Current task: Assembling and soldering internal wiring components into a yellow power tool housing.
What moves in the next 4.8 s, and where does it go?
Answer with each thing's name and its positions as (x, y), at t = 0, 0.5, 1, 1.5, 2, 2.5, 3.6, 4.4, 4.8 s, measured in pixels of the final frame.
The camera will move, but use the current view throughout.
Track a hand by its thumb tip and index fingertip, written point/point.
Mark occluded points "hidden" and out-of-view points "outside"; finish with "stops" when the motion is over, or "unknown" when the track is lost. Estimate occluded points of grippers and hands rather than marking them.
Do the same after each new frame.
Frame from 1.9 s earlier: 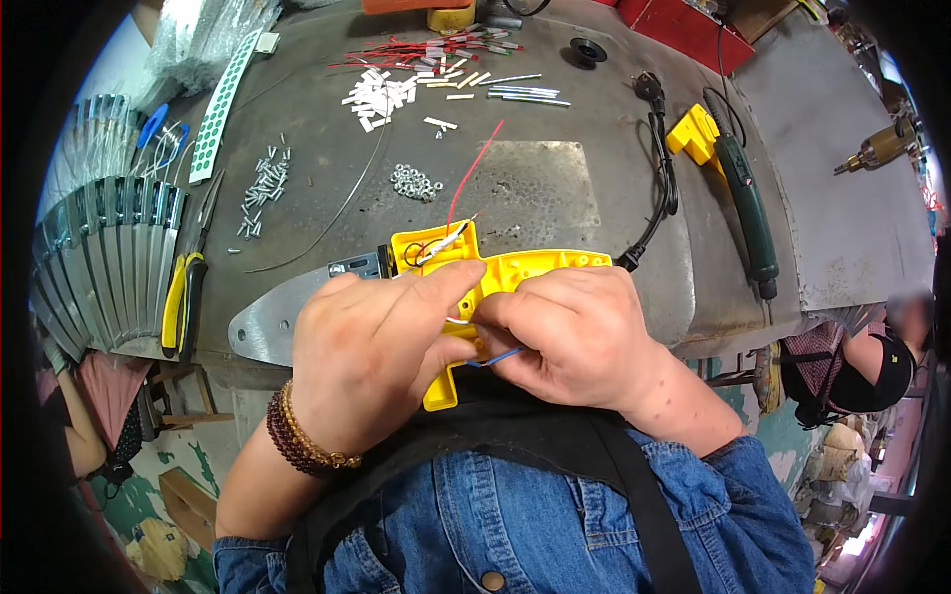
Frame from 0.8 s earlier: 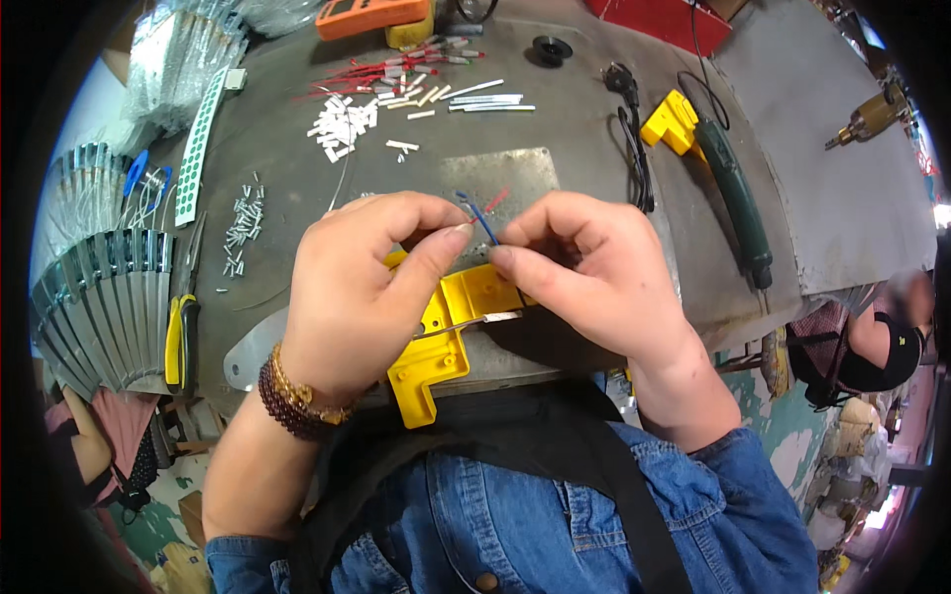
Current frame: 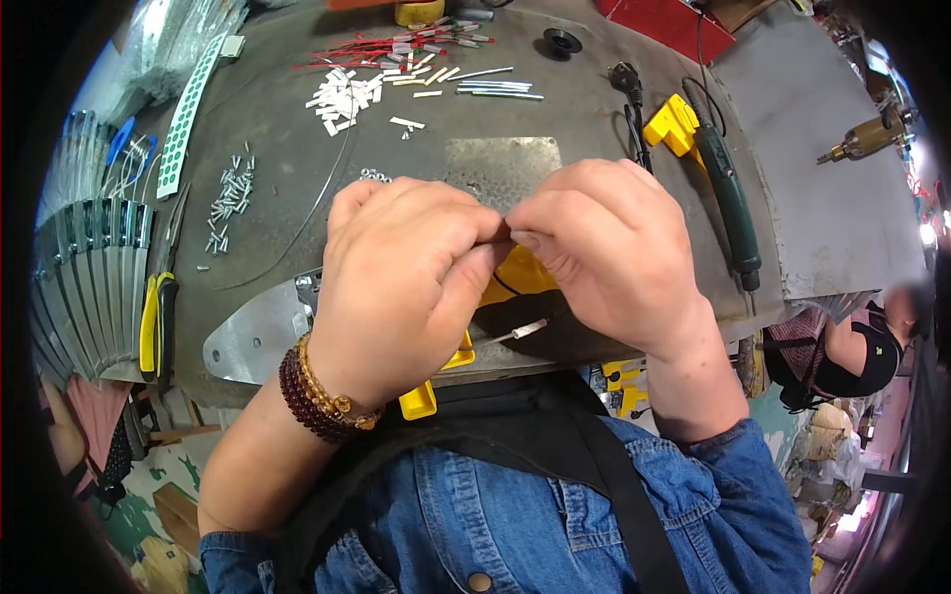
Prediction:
wide white insulating sleeve: hidden hidden hidden hidden hidden (370, 101) (533, 217) (497, 242) (500, 238)
black power cord with blue lead: (642, 156) (641, 162) (641, 169) (642, 172) (641, 145) (628, 106) (635, 127) (632, 126) (633, 115)
red lead wire: (504, 227) (516, 236) (512, 244) (517, 241) (522, 237) (527, 233) (519, 235) (484, 256) (518, 229)
left hand: (479, 250)/(484, 234) (485, 259)/(484, 247) (485, 264)/(487, 246) (486, 261)/(488, 249) (488, 256)/(491, 247) (490, 252)/(495, 245) (478, 254)/(488, 246) (481, 264)/(487, 184) (484, 252)/(478, 246)
right hand: (521, 242)/(536, 210) (520, 254)/(524, 224) (505, 252)/(534, 238) (509, 231)/(539, 248) (508, 240)/(550, 239) (380, 98)/(381, 93) (562, 229)/(545, 212) (532, 239)/(513, 224) (570, 187)/(574, 177)

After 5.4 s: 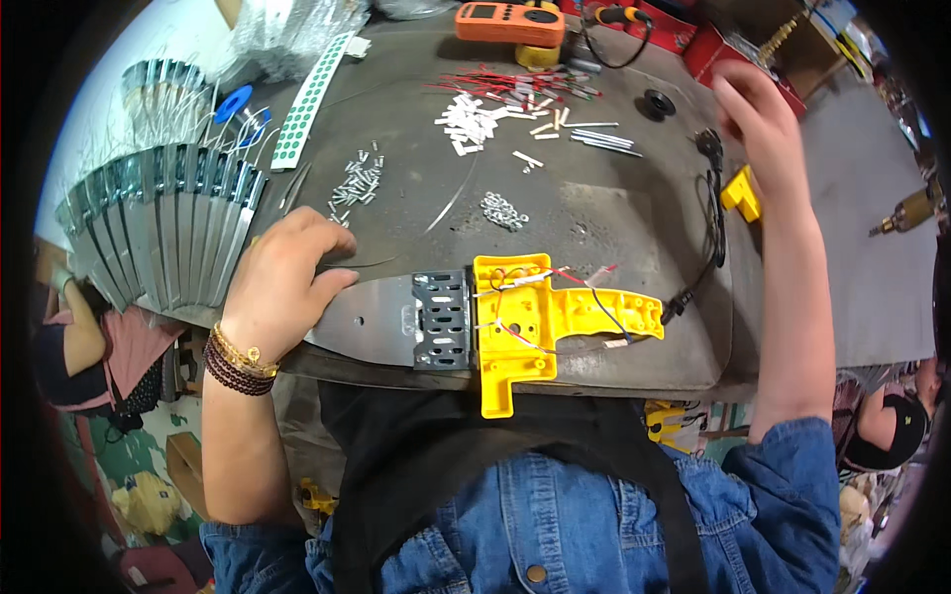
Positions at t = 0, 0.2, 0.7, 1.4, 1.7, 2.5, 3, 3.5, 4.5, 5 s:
black and yellow soldering iron: (614, 15) (648, 28) (807, 169) (738, 203) (740, 203) (737, 228) (674, 257) (666, 260) (741, 216) (731, 187)
thin silver solder wire: (431, 227) (439, 229) (488, 170) (547, 156) (545, 154) (417, 220) (453, 248) (475, 248) (472, 169) (491, 188)
left hand: (345, 269)/(349, 243) (345, 259)/(344, 242) (523, 253)/(513, 220) (598, 227)/(583, 202) (600, 225)/(585, 202) (513, 329)/(500, 302) (496, 362)/(491, 342) (512, 364)/(501, 345) (514, 291)/(519, 271) (493, 256)/(484, 241)
right hand: (718, 87)/(713, 77) (630, 30)/(634, 8) (845, 158)/(824, 128) (788, 177)/(758, 160) (792, 178)/(763, 171) (801, 189)/(765, 174) (772, 196)/(730, 173) (771, 199)/(724, 177) (808, 192)/(776, 170) (802, 191)/(774, 171)

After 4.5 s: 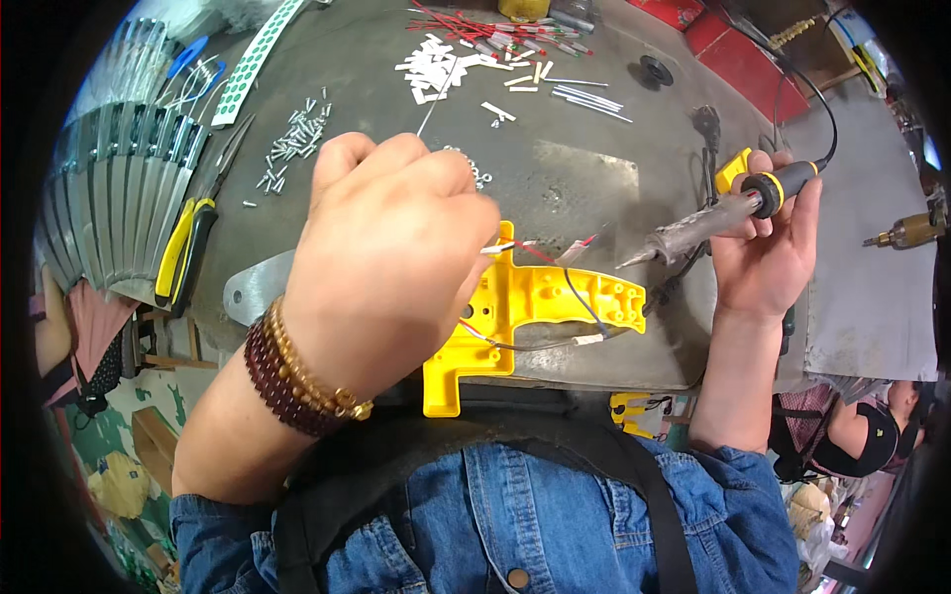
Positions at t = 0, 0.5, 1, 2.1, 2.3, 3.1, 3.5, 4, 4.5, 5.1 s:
yellow tool housing with metal plate: (483, 301) (483, 301) (483, 301) (483, 301) (483, 301) (483, 301) (435, 302) (473, 291) (469, 290) (469, 283)
black and yellow soldering iron: (750, 200) (740, 167) (681, 172) (664, 172) (661, 173) (755, 9) outside stops
thin silver solder wire: (426, 119) (449, 142) (444, 138) (505, 178) (499, 179) hidden hidden hidden hidden hidden
narrow white insulating sleeve: (588, 339) (588, 339) (588, 339) (588, 339) (588, 339) (588, 339) (588, 339) (588, 339) (549, 288) (498, 292)
black power cord with blue lead: (695, 252) (695, 252) (695, 252) (695, 252) (695, 252) (695, 252) (695, 252) (705, 226) (706, 216) (700, 224)
left hand: (465, 265)/(471, 242) (444, 221)/(434, 204) (413, 188)/(431, 168) (508, 142)/(508, 98) (501, 145)/(501, 101) (376, 212)/(348, 115) (417, 379)/(406, 232) (446, 334)/(441, 320) (447, 314)/(435, 301) (445, 306)/(434, 294)
right hand: (819, 188)/(787, 157) (812, 186)/(784, 159) (767, 160)/(736, 150) (749, 154)/(718, 146) (749, 154)/(717, 146) (753, 23)/(761, 8) (631, 50)/(639, 61) (597, 333)/(613, 304) (573, 290)/(581, 273) (522, 302)/(544, 279)

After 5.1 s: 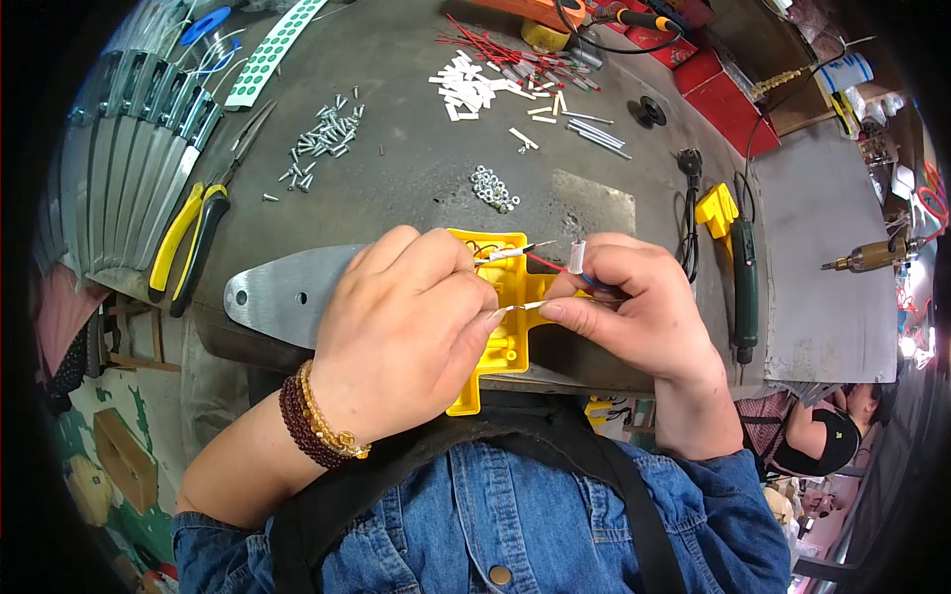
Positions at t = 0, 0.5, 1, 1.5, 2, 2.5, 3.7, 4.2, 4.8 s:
yellow tool housing with metal plate: (498, 297) (500, 297) (501, 296) (501, 292) (501, 293) (501, 293) (483, 295) (451, 295) (451, 295)
narrow white insulating sleeve: (532, 306) (528, 310) (523, 310) (526, 303) (524, 306) (524, 302) hidden (493, 284) (493, 284)
black power cord with blue lead: (689, 252) (691, 256) (692, 260) (693, 258) (692, 259) (692, 261) (710, 269) (730, 263) (743, 253)
right hand: (547, 316)/(566, 295) (548, 323)/(565, 300) (545, 321)/(556, 300) (550, 310)/(558, 293) (544, 311)/(547, 297) (543, 306)/(559, 294) (557, 292)/(577, 281) (586, 318)/(612, 266) (617, 318)/(629, 282)

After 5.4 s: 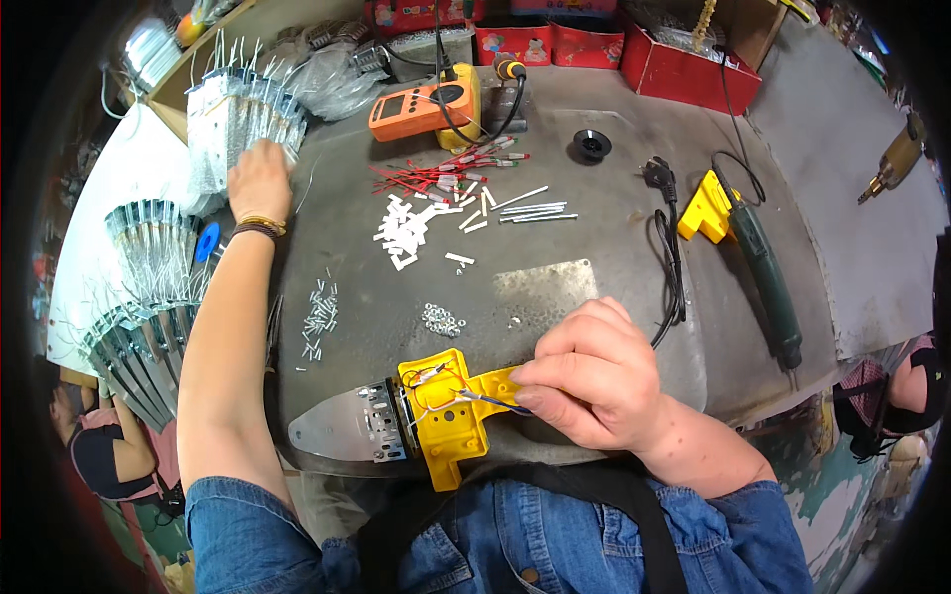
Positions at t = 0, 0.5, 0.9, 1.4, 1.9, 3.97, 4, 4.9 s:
white and metal thermostat switch: (285, 157) (614, 416) hidden hidden hidden (520, 486) (522, 492) (546, 481)
left hand: (278, 161)/(274, 152) (545, 425)/(590, 437) (469, 568)/(484, 551) (415, 531)/(420, 514) (395, 463)/(359, 378) (426, 453)/(420, 436) (429, 453)/(420, 436) (433, 446)/(416, 425)
right hand: (519, 399)/(530, 379) (631, 404)/(523, 341) (595, 537)/(568, 526) (529, 541)/(490, 522) (598, 424)/(556, 412) (493, 510)/(473, 469) (496, 514)/(478, 474) (534, 511)/(541, 476)

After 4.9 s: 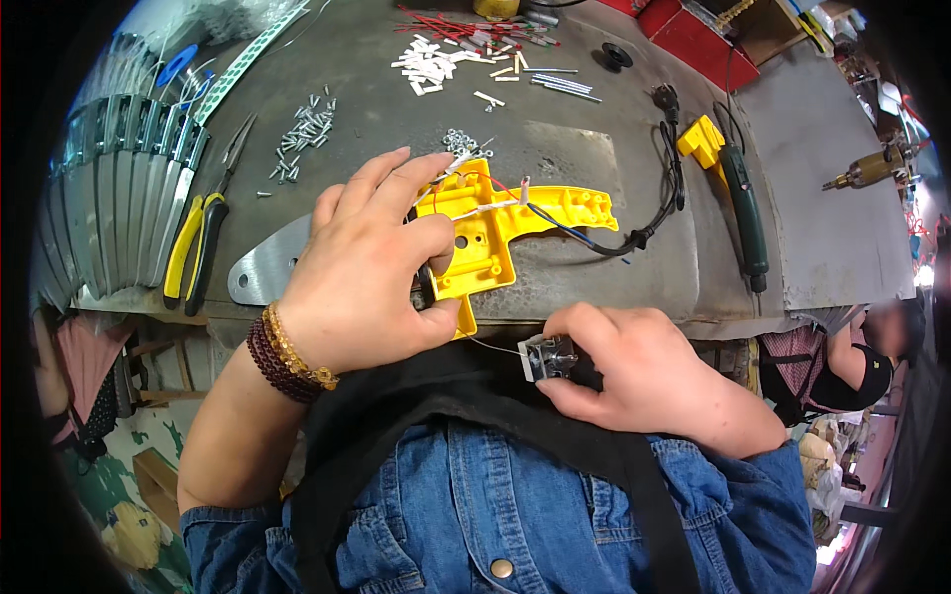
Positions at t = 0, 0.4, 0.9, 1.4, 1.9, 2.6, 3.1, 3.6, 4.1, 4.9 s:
yellow tool housing with metal plate: (453, 235) (455, 232) (454, 238) (456, 239) (459, 240) (450, 253) (447, 259) (453, 255) (460, 241) (459, 231)
white and metal thermostat switch: (548, 358) (547, 298) (512, 236) (536, 246) (530, 266) (483, 236) (476, 228) (484, 255) (492, 253) (489, 242)
left hand: (431, 297)/(422, 260) (433, 294)/(424, 257) (429, 299)/(433, 240) (435, 307)/(427, 257) (442, 317)/(429, 256) (441, 295)/(447, 231) (442, 294)/(450, 227) (440, 296)/(429, 256) (457, 304)/(457, 241) (390, 173)/(383, 148)
right hand: (549, 385)/(562, 338) (539, 345)/(550, 268) (505, 275)/(510, 185) (536, 281)/(532, 201) (502, 280)/(530, 226) (508, 268)/(473, 224) (483, 266)/(499, 186) (513, 264)/(483, 239) (518, 279)/(487, 226) (527, 30)/(532, 24)

